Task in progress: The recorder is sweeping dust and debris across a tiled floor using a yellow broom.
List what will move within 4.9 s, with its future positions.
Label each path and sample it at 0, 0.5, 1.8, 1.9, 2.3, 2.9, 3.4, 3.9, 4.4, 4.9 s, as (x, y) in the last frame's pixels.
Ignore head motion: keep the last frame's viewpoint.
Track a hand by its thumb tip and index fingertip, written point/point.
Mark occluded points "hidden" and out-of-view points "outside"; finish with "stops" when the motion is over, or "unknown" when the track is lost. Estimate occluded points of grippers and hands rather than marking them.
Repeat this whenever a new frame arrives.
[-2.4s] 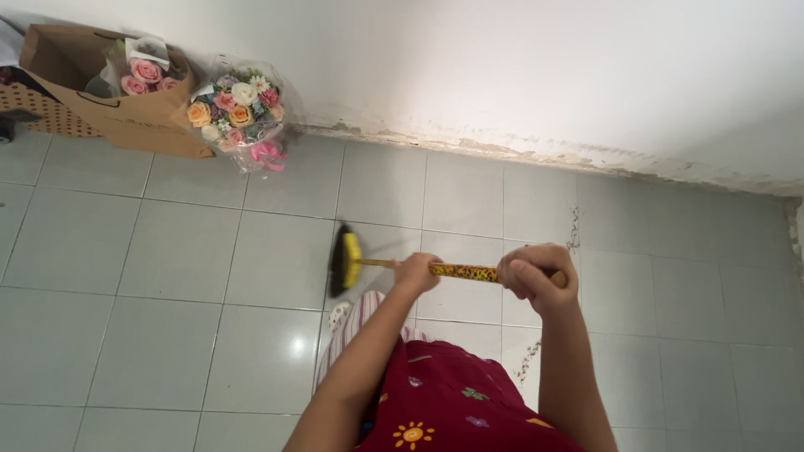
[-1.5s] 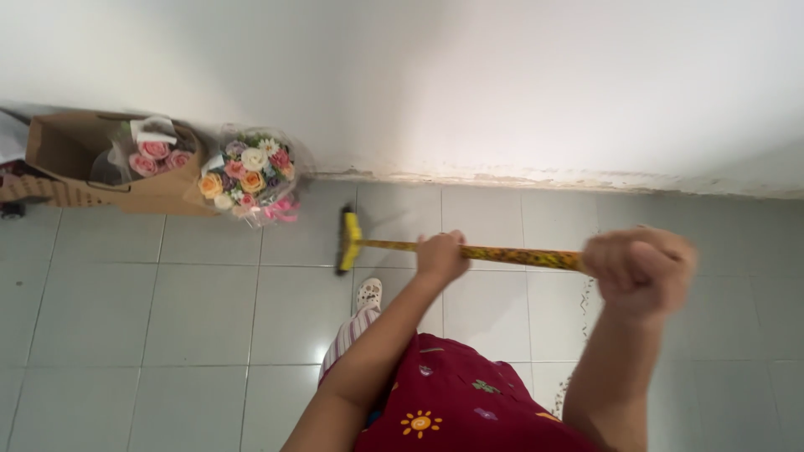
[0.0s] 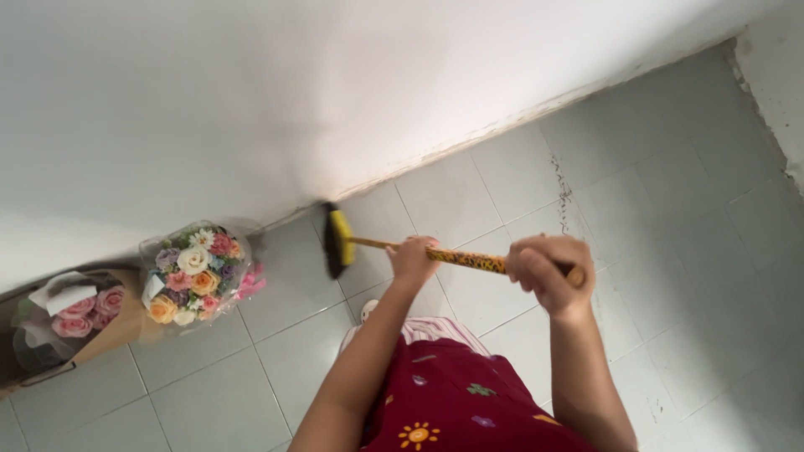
yellow broom with leopard-print handle: (446, 256) (515, 254) (513, 223) (513, 223) (596, 227) (576, 196) (612, 185) (641, 163) (606, 194) (622, 181)
left hand: (433, 254)/(435, 246) (504, 255)/(505, 247) (481, 236)/(481, 225) (484, 236)/(483, 218) (567, 237)/(573, 229) (538, 216)/(535, 200) (582, 209)/(587, 207) (586, 194)/(594, 194) (570, 229)/(571, 233) (570, 207)/(572, 212)
right hand: (531, 255)/(517, 271) (633, 273)/(629, 291) (647, 184)/(657, 212) (637, 193)/(643, 219) (677, 214)/(684, 241) (731, 151)/(752, 180) (715, 169)/(704, 186) outside (674, 146)/(671, 158) (794, 195)/(771, 213)

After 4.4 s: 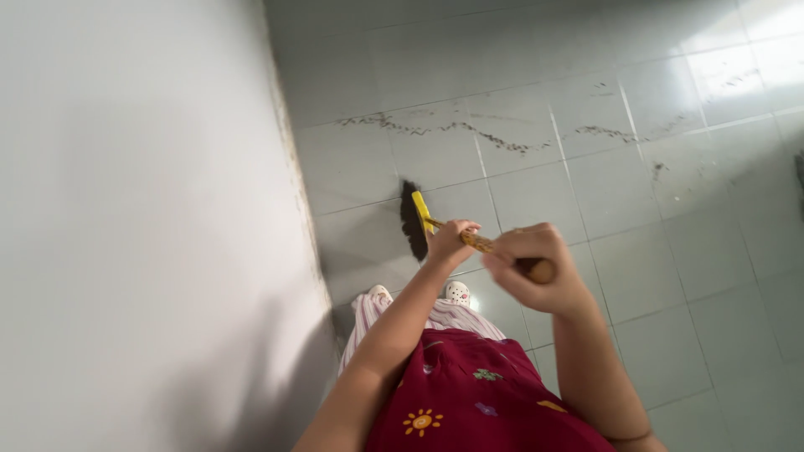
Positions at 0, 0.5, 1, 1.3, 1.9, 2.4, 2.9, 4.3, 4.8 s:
yellow broom with leopard-print handle: (475, 241) (473, 239) (469, 231) (476, 225) (463, 243) (454, 222) (440, 198) (446, 46) (392, 50)
left hand: (476, 235)/(478, 229) (460, 241)/(462, 235) (480, 229)/(481, 221) (469, 223)/(474, 217) (466, 242)/(470, 238) (446, 225)/(448, 220) (444, 198)/(448, 194) (451, 87)/(457, 77) (400, 91)/(404, 86)
right hand: (493, 261)/(510, 277) (610, 207)/(626, 247) (476, 260)/(502, 271) (543, 227)/(561, 254) (490, 253)/(514, 273) (590, 182)/(596, 223) (461, 195)/(492, 214) outside outside

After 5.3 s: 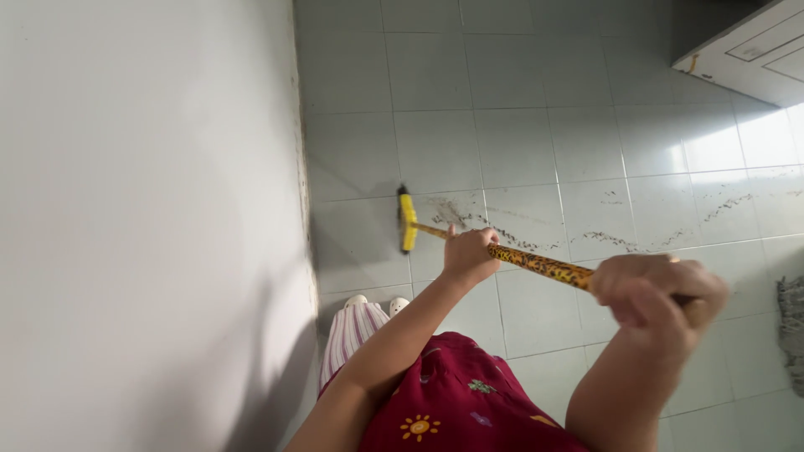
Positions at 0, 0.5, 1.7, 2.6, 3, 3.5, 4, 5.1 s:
yellow broom with leopard-print handle: (505, 254) (461, 274) (496, 266) (442, 154) (465, 113) (407, 80) (445, 62) (467, 48)
left hand: (491, 256)/(498, 244) (446, 277)/(454, 258) (488, 262)/(492, 251) (438, 179)/(445, 173) (459, 141)/(467, 134) (405, 120)/(407, 114) (437, 99)/(440, 84) (466, 87)/(472, 83)
right hand: (640, 276)/(640, 312) (544, 283)/(554, 309) (538, 288)/(562, 311) (510, 113)/(518, 127) (593, 66)/(588, 87) outside outside outside

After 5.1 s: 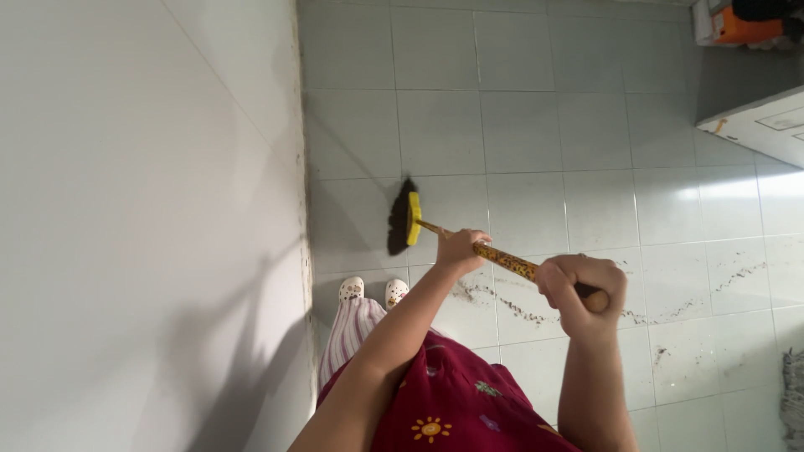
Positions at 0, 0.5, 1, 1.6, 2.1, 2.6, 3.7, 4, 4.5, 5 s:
yellow broom with leopard-print handle: (490, 254) (455, 264) (488, 274) (464, 269) (499, 254) (462, 229) (436, 101) (464, 89) (438, 32) (486, 44)
left hand: (485, 251)/(491, 242) (438, 267)/(444, 256) (491, 265)/(492, 257) (447, 271)/(457, 257) (485, 248)/(489, 232) (447, 224)/(451, 218) (430, 131)/(434, 126) (466, 118)/(468, 116) (421, 74)/(427, 65) (477, 80)/(484, 81)
right hand: (555, 266)/(566, 303) (574, 274)/(575, 286) (513, 314)/(538, 345) (572, 291)/(571, 306) (647, 280)/(644, 300) (554, 235)/(553, 245) (513, 69)/(528, 84) (494, 55)/(519, 61) outside outside

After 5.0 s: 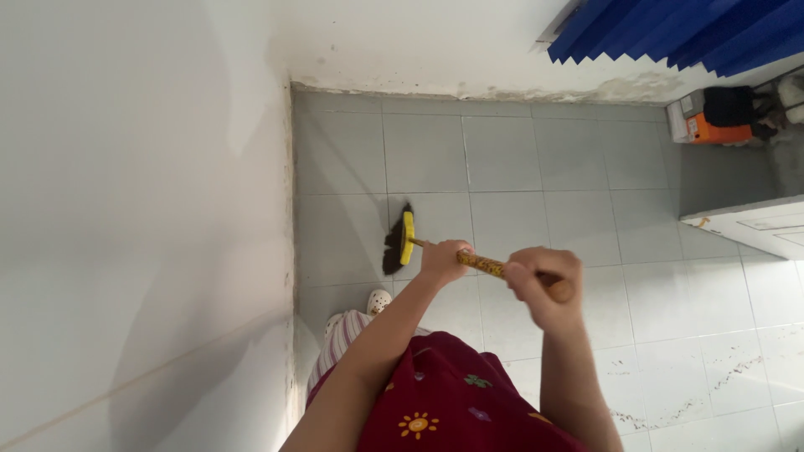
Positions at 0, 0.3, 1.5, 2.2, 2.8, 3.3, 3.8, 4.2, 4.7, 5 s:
yellow broom with leopard-print handle: (472, 260) (457, 249) (439, 236) (469, 212) (485, 203) (465, 80) (425, 68) (473, 59) (423, 29) (472, 50)
left hand: (464, 257)/(472, 256) (442, 250)/(448, 250) (425, 242)/(428, 237) (456, 219)/(458, 216) (476, 215)/(478, 217) (456, 121)/(462, 115) (419, 112)/(421, 114) (469, 112)/(474, 111) (413, 79)/(417, 81) (468, 98)/(472, 99)
right hand: (513, 267)/(526, 294) (586, 236)/(594, 266) (540, 215)/(558, 242) (585, 182)/(588, 216) (517, 185)/(537, 208) (603, 4)/(592, 21) (469, 11)/(468, 28) outside outside outside

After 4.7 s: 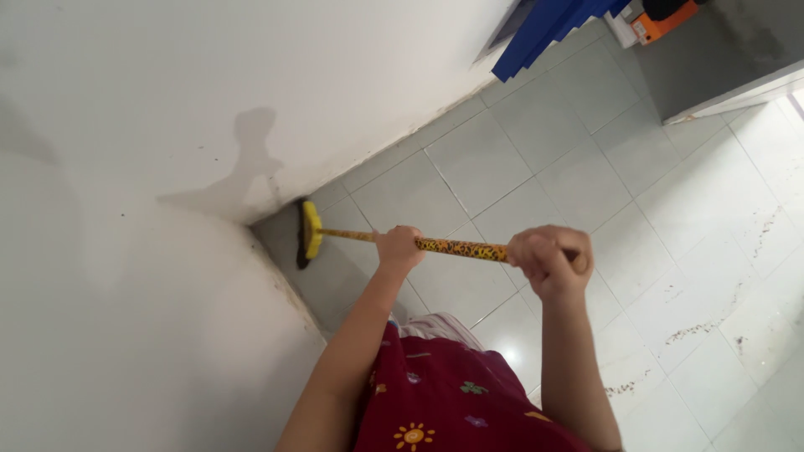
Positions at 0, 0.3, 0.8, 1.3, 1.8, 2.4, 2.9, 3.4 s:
yellow broom with leopard-print handle: (432, 245) (489, 231) (473, 187) (525, 156) (546, 162) (472, 164) (469, 211) (469, 197)
left hand: (419, 245)/(424, 243) (482, 232)/(486, 229) (456, 199)/(454, 206) (507, 172)/(515, 166) (527, 199)/(520, 202) (465, 187)/(461, 188) (444, 249)/(434, 248) (465, 220)/(447, 217)
right hand: (539, 240)/(552, 274) (552, 248)/(549, 269) (604, 136)/(609, 159) (582, 149)/(605, 168) (754, 122)/(732, 149) (480, 153)/(477, 186) (594, 162)/(558, 183) (511, 176)/(487, 206)

